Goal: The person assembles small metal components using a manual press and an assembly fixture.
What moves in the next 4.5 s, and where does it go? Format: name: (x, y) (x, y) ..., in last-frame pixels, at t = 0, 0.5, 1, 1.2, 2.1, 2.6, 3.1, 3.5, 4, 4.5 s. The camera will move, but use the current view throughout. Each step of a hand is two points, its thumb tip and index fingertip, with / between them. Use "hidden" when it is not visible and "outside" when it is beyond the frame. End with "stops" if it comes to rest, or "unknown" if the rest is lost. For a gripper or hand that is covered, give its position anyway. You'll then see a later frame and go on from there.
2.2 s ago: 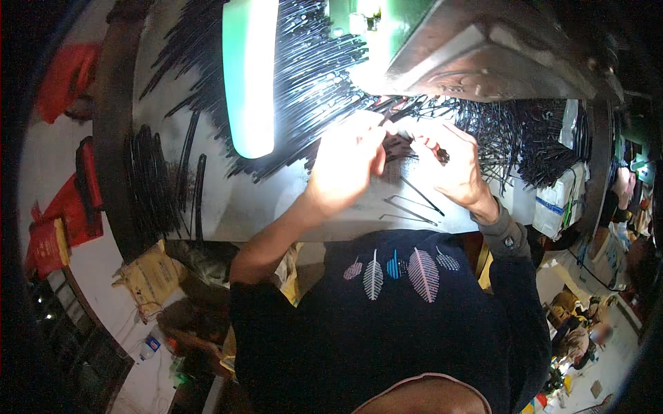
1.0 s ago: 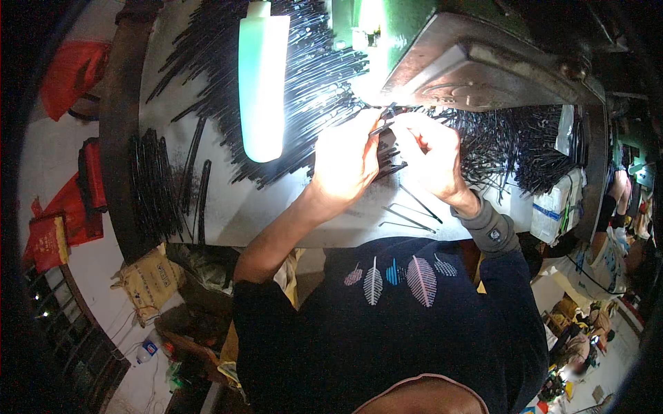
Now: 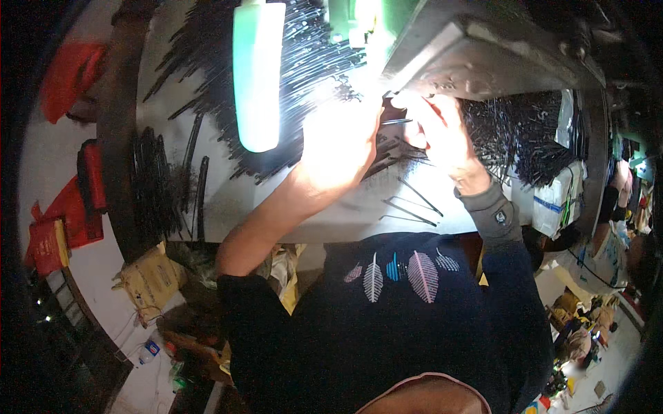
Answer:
long black metal rib: (387, 122) (408, 181) (406, 183) stops
long black metal rib: hidden hidden hidden hidden (374, 109) (375, 110) (379, 108) (387, 100) (389, 98) (367, 114)
short black metal strut: (397, 121) (420, 185) (420, 184) hidden hidden hidden hidden hidden hidden hidden
short black metal strut: hidden hidden hidden (434, 134) (395, 124) (394, 121) (387, 124) (402, 102) (400, 101) (387, 117)
left hand: (370, 130)/(379, 96) (382, 198)/(395, 179) (383, 202)/(391, 185) (385, 179)/(386, 165) (368, 122)/(371, 121) (363, 119)/(364, 110) (370, 115)/(375, 126) (377, 126)/(378, 112) (375, 111)/(372, 106) (345, 139)/(353, 138)
right hand: (409, 105)/(396, 104) (434, 166)/(431, 157) (444, 156)/(446, 152) (449, 153)/(445, 143) (403, 141)/(397, 126) (400, 139)/(396, 130) (404, 132)/(398, 125) (416, 112)/(410, 105) (412, 111)/(405, 106) (417, 108)/(404, 111)

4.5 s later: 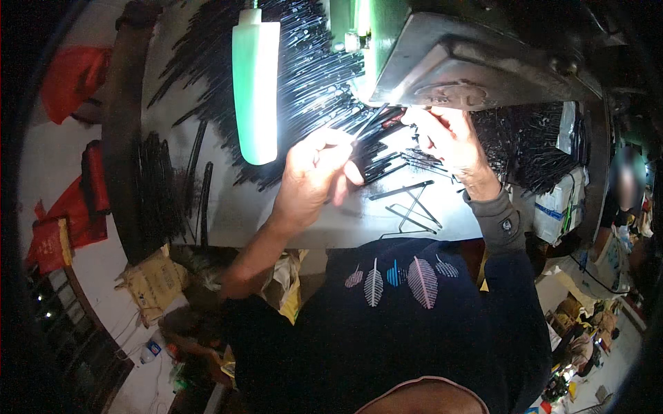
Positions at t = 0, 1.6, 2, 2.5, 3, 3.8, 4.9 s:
long black metal rib: (368, 123) (370, 117) (420, 186) (410, 195) (391, 177) hidden hidden
long black metal rib: hidden hidden hidden hidden hidden (372, 116) (389, 107)
short black metal strut: (387, 126) hidden (408, 180) hidden hidden hidden hidden
short black metal strut: hidden hidden hidden hidden (430, 141) (388, 137) (400, 109)
left hand: (347, 148)/(355, 147) (351, 122)/(352, 128) (380, 193)/(383, 190) (397, 200)/(402, 185) (367, 179)/(372, 158) (365, 131)/(374, 108) (376, 139)/(385, 108)
right hand: (418, 117)/(405, 120) (410, 125)/(395, 125) (448, 173)/(444, 164) (429, 191)/(420, 183) (438, 155)/(434, 148) (401, 152)/(394, 140) (413, 122)/(402, 116)

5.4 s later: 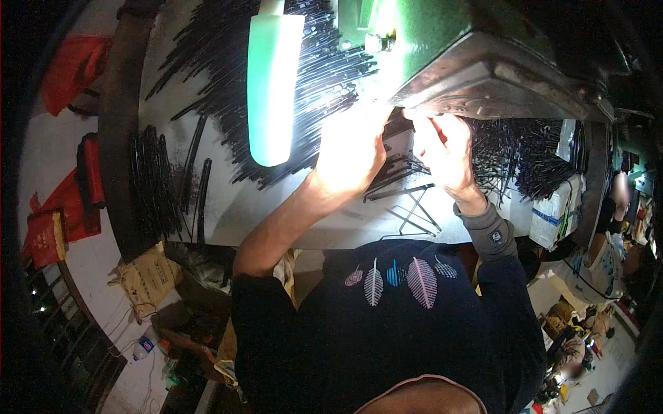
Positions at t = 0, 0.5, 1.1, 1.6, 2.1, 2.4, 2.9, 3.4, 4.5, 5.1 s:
long black metal rib: (396, 110) (396, 109) hidden hidden (377, 112) (378, 107) (386, 107) (395, 106) (369, 130) (399, 113)
short black metal strut: (406, 111) (403, 111) (392, 176) (467, 194) (430, 148) (418, 123) (421, 121) (423, 124) (381, 132) hidden
left hand: (380, 133)/(389, 110) (369, 141)/(390, 113) (349, 87)/(346, 72) (338, 105)/(351, 98) (368, 125)/(373, 107) (367, 118)/(368, 104) (371, 119)/(376, 105) (378, 117)/(387, 102) (352, 148)/(355, 161) (366, 138)/(369, 119)
right hand: (417, 123)/(406, 114) (416, 122)/(405, 116) (401, 142)/(390, 153) (465, 189)/(467, 186) (416, 155)/(415, 154) (398, 133)/(395, 126) (403, 129)/(398, 122) (409, 125)/(404, 118) (397, 145)/(385, 116) (455, 116)/(432, 115)

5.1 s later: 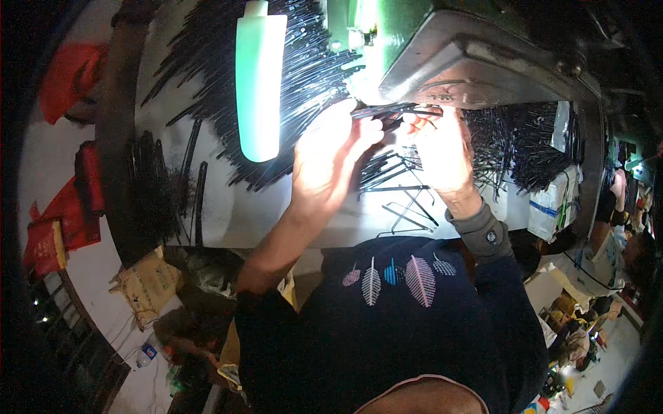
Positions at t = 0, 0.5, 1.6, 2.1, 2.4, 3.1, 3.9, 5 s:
long black metal rib: (392, 110) (396, 104) (395, 100) (390, 97) (384, 108) (398, 160) (372, 159) (367, 171)
thin hooked metal wire: hidden hidden hidden hidden hidden hidden (409, 137) (433, 181)
left hand: (359, 135)/(361, 116) (343, 102)/(352, 93) (352, 99)/(355, 90) (354, 101)/(356, 91) (344, 95)/(345, 96) (363, 126)/(367, 125) (377, 124)/(383, 117) (393, 116)/(387, 109)
right hand: (447, 111)/(425, 111) (458, 123)/(440, 104) (460, 127)/(443, 104) (439, 123)/(434, 107) (452, 110)/(435, 102) (533, 156)/(535, 153) (411, 124)/(407, 115) (416, 110)/(404, 113)

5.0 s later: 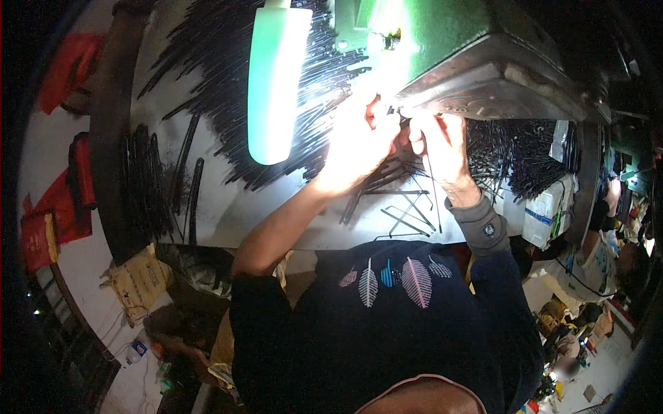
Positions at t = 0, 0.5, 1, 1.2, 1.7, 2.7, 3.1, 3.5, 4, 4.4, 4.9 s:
long black metal rib: (396, 193) (396, 193) (396, 193) (396, 193) (396, 193) (396, 193) (396, 193) (396, 193) (392, 201) (395, 212) (403, 212)
long black metal rib: (368, 174) (361, 177) (375, 187) (372, 187) (375, 178) (386, 187) (379, 192) (226, 191) (210, 195) stops
thin hooked metal wire: (433, 186) (426, 173) (393, 202) (391, 202) (395, 200) (403, 205) (408, 192) (411, 180) (414, 187) stops
left hand: (397, 119)/(391, 112) (396, 119)/(388, 119) (400, 121)/(392, 109) (400, 119)/(391, 112) (398, 103)/(394, 102) (402, 108)/(399, 108) (411, 118)/(406, 128) (227, 134)/(216, 133) (377, 207)/(373, 199) (377, 221)/(382, 211) (377, 219)/(381, 211)
right hand: (420, 114)/(407, 116) (416, 120)/(405, 135) (389, 160)/(383, 187) (388, 160)/(381, 187) (397, 142)/(386, 167) (406, 148)/(395, 174) (374, 216)/(373, 231) (425, 183)/(423, 175) (424, 186)/(423, 174) (427, 212)/(424, 198) (443, 178)/(446, 174)

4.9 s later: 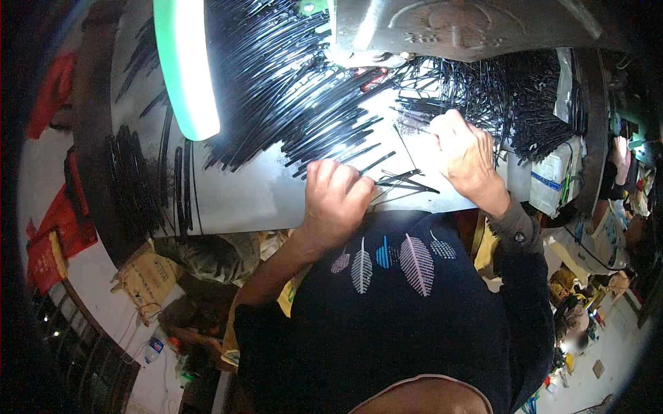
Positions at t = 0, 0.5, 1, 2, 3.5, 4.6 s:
long black metal rib: hidden hidden hidden (356, 140) (355, 104) (349, 73)
thin hooked metal wire: (405, 148) (405, 148) (405, 148) (424, 126) (381, 138) (375, 81)
left hand: (366, 189)/(369, 180) (359, 175)/(359, 168) (360, 174)/(358, 168) (350, 147)/(352, 139) (346, 115)/(346, 101) (341, 86)/(347, 77)
right hand: (437, 140)/(439, 135) (434, 144)/(432, 127) (437, 173)/(430, 160) (421, 131)/(415, 119) (385, 147)/(380, 138) (375, 99)/(366, 83)

